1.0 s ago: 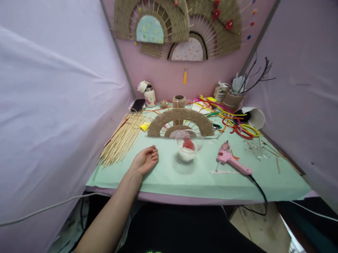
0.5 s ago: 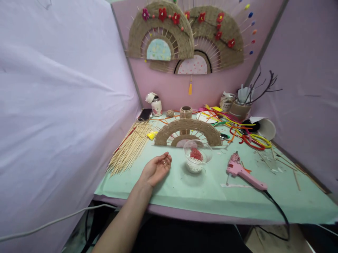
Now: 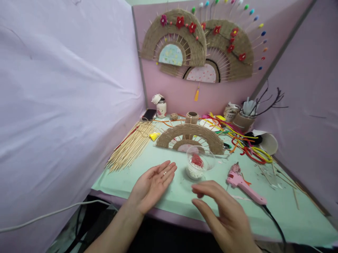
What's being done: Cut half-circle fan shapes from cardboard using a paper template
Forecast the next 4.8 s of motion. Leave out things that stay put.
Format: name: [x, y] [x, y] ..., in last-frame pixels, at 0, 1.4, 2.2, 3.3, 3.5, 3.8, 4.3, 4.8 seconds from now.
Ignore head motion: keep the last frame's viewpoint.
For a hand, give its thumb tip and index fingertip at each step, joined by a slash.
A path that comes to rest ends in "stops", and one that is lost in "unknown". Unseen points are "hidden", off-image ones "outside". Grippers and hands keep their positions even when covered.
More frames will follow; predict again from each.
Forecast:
pink hot glue gun: [241, 183] [241, 183] [241, 183] [241, 183] [241, 180] [269, 175] [211, 187] [185, 186]
small white pearl bead: [165, 171] [180, 192] [186, 192] [186, 183] [182, 181] [174, 174] [164, 162] [164, 165]
left hand: [161, 167]/[168, 161] [174, 177]/[186, 175] [185, 188]/[184, 193] [184, 183]/[181, 186] [181, 181]/[177, 184] [174, 174]/[172, 176] [165, 161]/[162, 162] [164, 165]/[162, 168]
right hand: [203, 202]/[199, 194] [185, 192]/[181, 179] [192, 193]/[194, 175] [245, 187]/[246, 178] [240, 184]/[241, 179] [268, 182]/[265, 175] [213, 198]/[198, 189] [190, 199]/[182, 190]

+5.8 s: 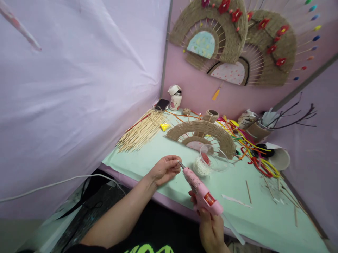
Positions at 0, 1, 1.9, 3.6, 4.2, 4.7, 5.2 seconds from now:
pink hot glue gun: [201, 190] [201, 191] [200, 191] [275, 192] [249, 186] [275, 190] [275, 190]
left hand: [179, 162]/[179, 164] [179, 163]/[180, 165] [180, 163]/[179, 165] [174, 148]/[170, 152] [172, 118]/[168, 117] [171, 123]/[168, 123] [172, 123]/[169, 123]
right hand: [202, 203]/[192, 193] [201, 205]/[192, 189] [201, 204]/[193, 183] [249, 196]/[243, 181] [240, 188]/[247, 180] [252, 148]/[254, 144] [244, 151]/[241, 145]

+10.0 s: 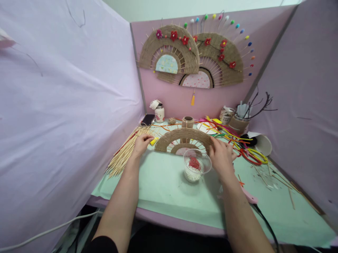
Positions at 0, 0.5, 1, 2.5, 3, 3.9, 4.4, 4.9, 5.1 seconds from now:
small white pearl bead: hidden hidden hidden hidden [175, 184] [173, 182] [185, 192] stops
left hand: [154, 138]/[154, 138] [153, 138]/[154, 137] [154, 138]/[154, 138] [161, 182]/[171, 167] [175, 184]/[175, 187] [172, 183]/[170, 184] [184, 191]/[187, 188] [185, 189]/[188, 193] [183, 189]/[187, 190]
right hand: [211, 145]/[210, 137] [211, 145]/[210, 137] [211, 145]/[210, 137] [174, 188]/[173, 189] [179, 188]/[175, 186] [228, 183]/[226, 176] [189, 197]/[186, 183] [190, 194]/[189, 179] [189, 195]/[188, 180]

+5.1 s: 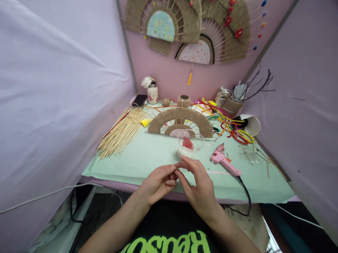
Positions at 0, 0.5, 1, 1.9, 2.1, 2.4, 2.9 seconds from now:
small white pearl bead: [176, 168] [175, 168] [176, 172] [177, 176] [177, 174] [175, 171] [171, 165]
left hand: [176, 166]/[179, 168] [174, 166]/[178, 166] [175, 171]/[174, 176] [178, 175]/[178, 179] [177, 174]/[178, 177] [173, 171]/[172, 174] [170, 165]/[168, 166]
right hand: [181, 172]/[181, 158] [181, 172]/[180, 159] [181, 175]/[183, 161] [182, 178]/[183, 164] [181, 177]/[183, 164] [196, 175]/[197, 167] [222, 162]/[226, 157]

